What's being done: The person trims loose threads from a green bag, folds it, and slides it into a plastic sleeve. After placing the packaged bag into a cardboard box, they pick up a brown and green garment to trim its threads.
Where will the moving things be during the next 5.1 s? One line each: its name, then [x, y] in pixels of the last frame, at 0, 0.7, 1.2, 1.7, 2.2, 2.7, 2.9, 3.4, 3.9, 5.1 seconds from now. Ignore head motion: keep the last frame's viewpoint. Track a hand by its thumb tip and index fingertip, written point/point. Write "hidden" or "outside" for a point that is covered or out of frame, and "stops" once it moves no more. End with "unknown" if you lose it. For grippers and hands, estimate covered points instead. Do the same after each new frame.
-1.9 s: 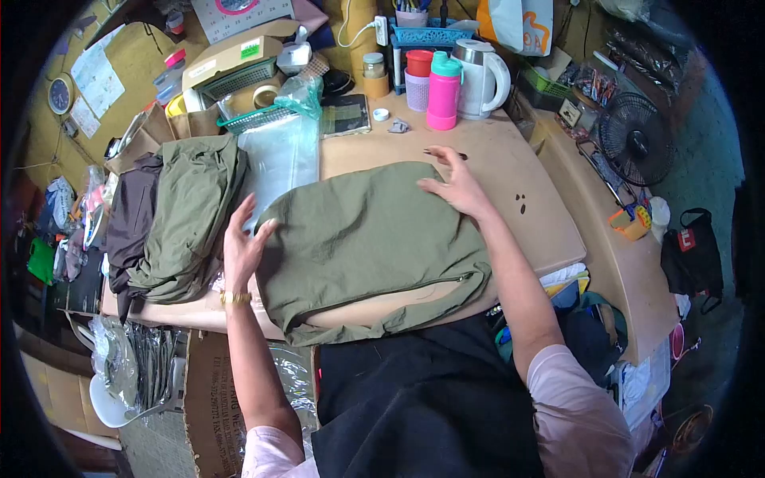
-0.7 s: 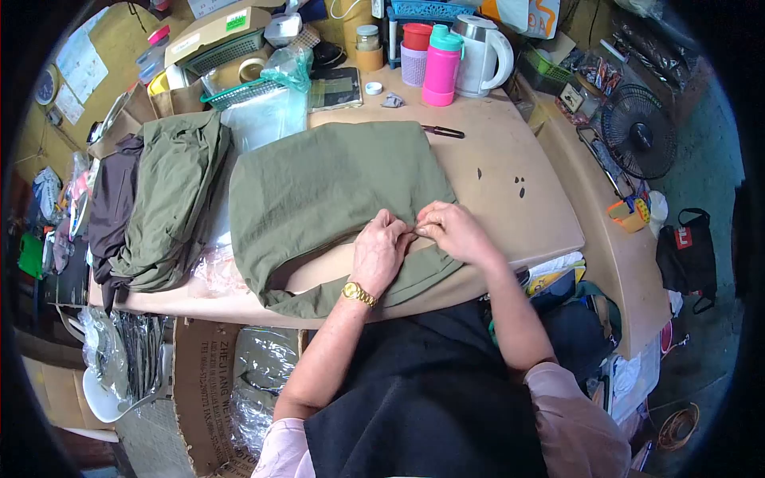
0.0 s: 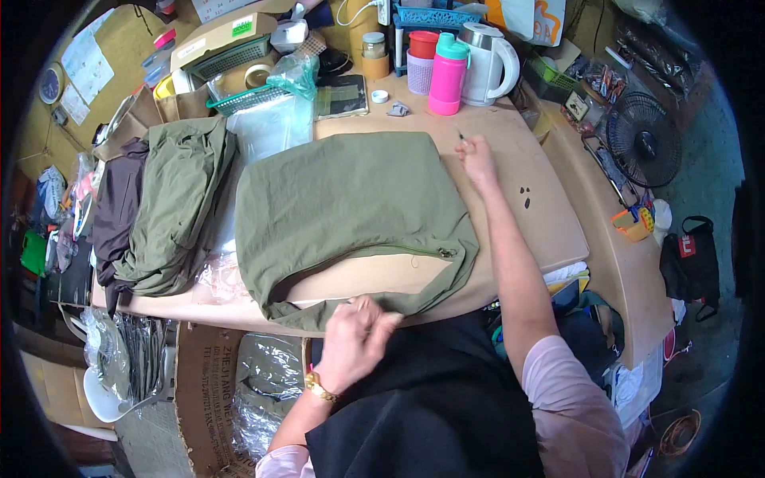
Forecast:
olive green shoulder bag: [349, 209] [351, 208] [349, 208] [345, 212] [345, 216] [348, 216] [353, 212] [376, 219] [377, 216] [386, 243]
black thread snips: [463, 139] [429, 229] [429, 226] [439, 233] [451, 222] [465, 243] [470, 250] [492, 203] [471, 186] [471, 186]
left hand: [391, 315]/[377, 325] [398, 254]/[390, 261] [229, 335]/[254, 357] [415, 249]/[411, 243] [382, 267]/[378, 284] [377, 289]/[380, 272] [315, 258]/[302, 233] [395, 327]/[397, 291] [280, 293]/[274, 288] [266, 224]/[244, 196]
right hand: [460, 141]/[462, 139] [425, 228]/[435, 231] [426, 226]/[435, 228] [428, 226]/[431, 234] [440, 219]/[437, 226] [468, 222]/[474, 225] [455, 253]/[467, 246] [476, 204]/[487, 189] [461, 204]/[473, 212] [447, 163]/[466, 144]

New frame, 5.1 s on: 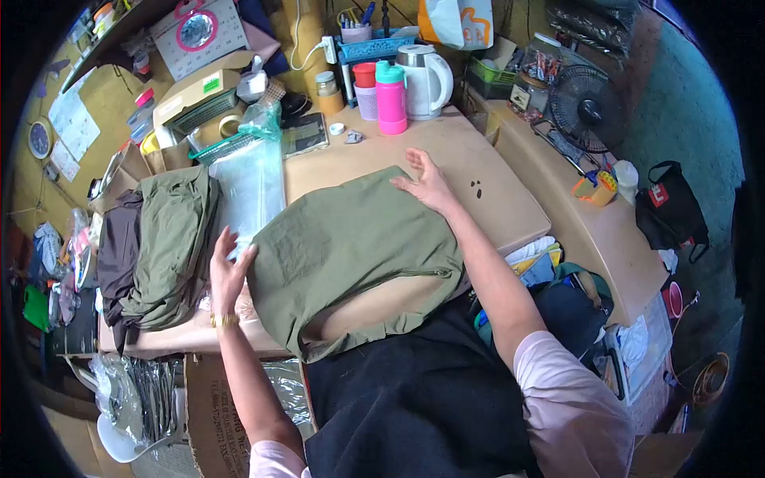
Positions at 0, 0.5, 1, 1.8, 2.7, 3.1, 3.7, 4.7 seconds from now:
olive green shoulder bag: [349, 245] [327, 199] [327, 201] [317, 201] [312, 203] [315, 199] [318, 197] [331, 195]
left hand: [250, 245]/[230, 225] [212, 178]/[206, 176] [375, 285]/[356, 263] [382, 221]/[374, 220] [385, 229]/[370, 228] [381, 213]/[371, 214] [384, 243]/[362, 252] [366, 239]/[350, 249]
right hand: [392, 171]/[407, 153] [399, 90]/[400, 100] [409, 197]/[423, 211] [392, 237]/[403, 242] [402, 231]/[398, 233] [399, 225]/[391, 227] [405, 215]/[400, 216] [371, 245]/[371, 225]

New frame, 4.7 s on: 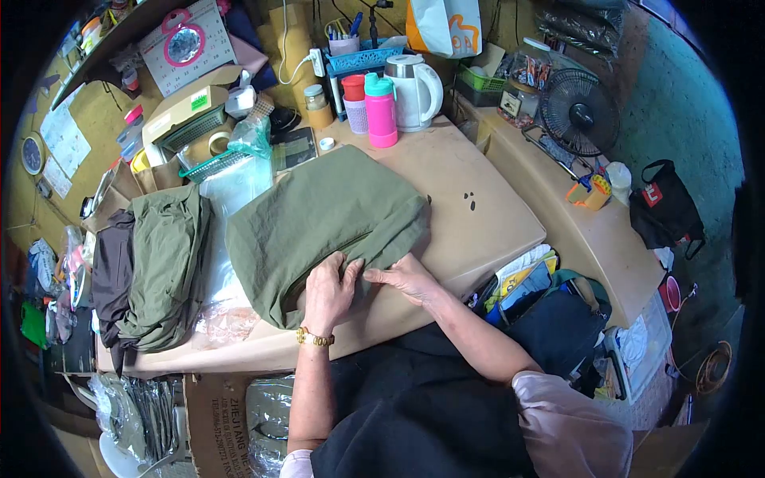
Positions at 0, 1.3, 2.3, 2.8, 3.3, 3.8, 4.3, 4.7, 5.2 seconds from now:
olive green shoulder bag: [323, 217] [320, 221] [312, 234] [322, 267] [336, 262] [357, 275] [278, 187] [317, 247] [330, 261]
left hand: [360, 260]/[344, 270] [294, 306]/[308, 293] [267, 310]/[282, 295] [212, 339]/[214, 338] [231, 239]/[233, 248] [258, 266]/[262, 270] [169, 220]/[166, 213] [256, 335]/[247, 311] [248, 290]/[248, 292]
right hand: [366, 266]/[365, 245] [347, 255]/[351, 248] [310, 305]/[315, 293] [424, 226]/[419, 209] [378, 194]/[386, 196] [391, 203]/[392, 204] [400, 86]/[393, 75] [439, 249]/[431, 223] [422, 213]/[418, 211]

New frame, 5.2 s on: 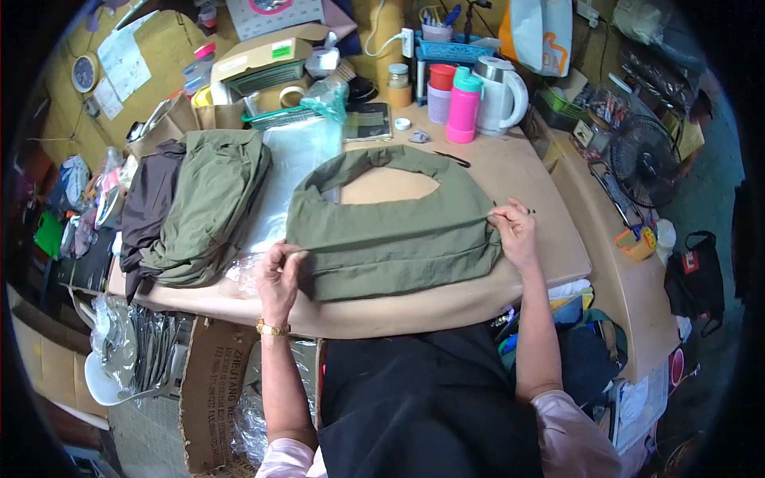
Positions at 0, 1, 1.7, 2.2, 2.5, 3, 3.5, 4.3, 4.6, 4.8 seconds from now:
olive green shoulder bag: [394, 241] [397, 255] [400, 251] [397, 246] [400, 249] [399, 263] [401, 253] [395, 256] stops
left hand: [300, 250]/[299, 252] [305, 256]/[304, 256] [324, 282]/[304, 259] [317, 297]/[318, 296] [342, 294]/[330, 246] [345, 268]/[332, 259] [301, 205]/[297, 201] [296, 253]/[296, 260] [310, 323]/[322, 308] [316, 318]/[317, 298]
right hand: [492, 218]/[490, 215] [486, 243]/[487, 233] [501, 262]/[518, 214] [500, 264]/[499, 260] [479, 261]/[477, 225] [467, 256]/[468, 237] [476, 194]/[479, 187] [485, 227]/[484, 222] [493, 295]/[494, 278] [491, 295]/[487, 278]

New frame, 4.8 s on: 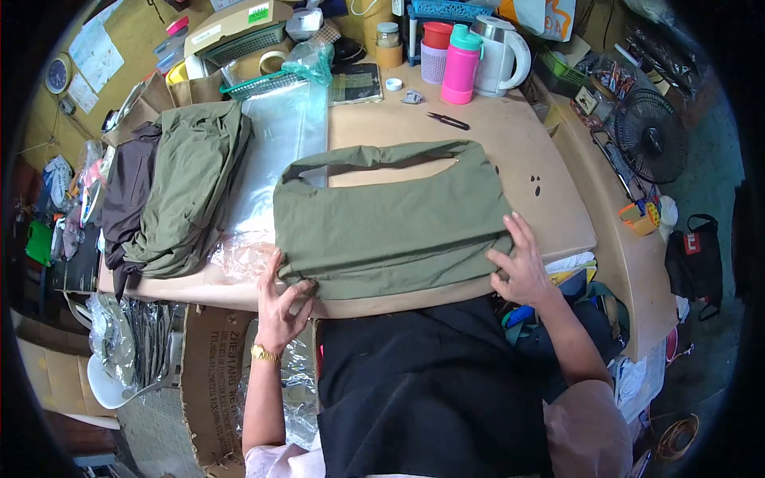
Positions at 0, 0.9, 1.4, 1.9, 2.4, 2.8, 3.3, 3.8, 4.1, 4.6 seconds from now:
olive green shoulder bag: [392, 233] [381, 135] [349, 56] [389, 227] [393, 227] [394, 228] [381, 220] [383, 222] [390, 236] [374, 237]
left hand: [309, 300]/[309, 280] [125, 163]/[139, 144] [140, 118]/[146, 105] [284, 279]/[286, 273] [287, 279]/[286, 279] [298, 278]/[301, 265] [301, 262]/[291, 250] [287, 279]/[277, 265] [284, 265]/[279, 256] [468, 286]/[475, 263]
right hand: [498, 270]/[493, 252] [623, 39]/[595, 22] [550, 2]/[542, 8] [509, 235]/[512, 225] [506, 228]/[509, 224] [490, 234]/[508, 209] [481, 200]/[492, 182] [499, 226]/[518, 186] [489, 199]/[487, 199] [460, 213]/[464, 215]

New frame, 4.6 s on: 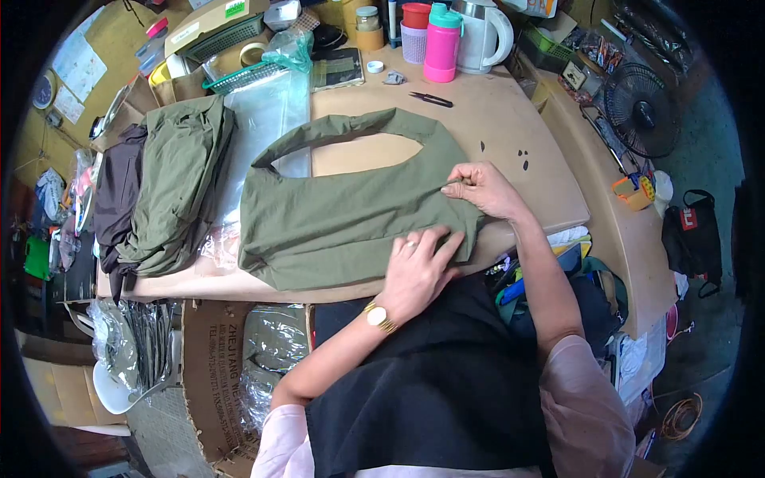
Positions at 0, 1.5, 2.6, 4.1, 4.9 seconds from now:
olive green shoulder bag: [356, 217] [371, 210] [363, 208] [356, 216] [369, 206]
small gray cloth scrap: [393, 78] [393, 78] [359, 125] [346, 172] [399, 131]
left hand: [455, 262]/[459, 239] [325, 209]/[297, 186] [399, 217]/[377, 179] [397, 217]/[375, 183] [343, 168]/[336, 150]
right hand: [443, 188]/[448, 190] [420, 210]/[423, 172] [366, 122]/[360, 118] [356, 169]/[353, 168] [405, 136]/[402, 129]

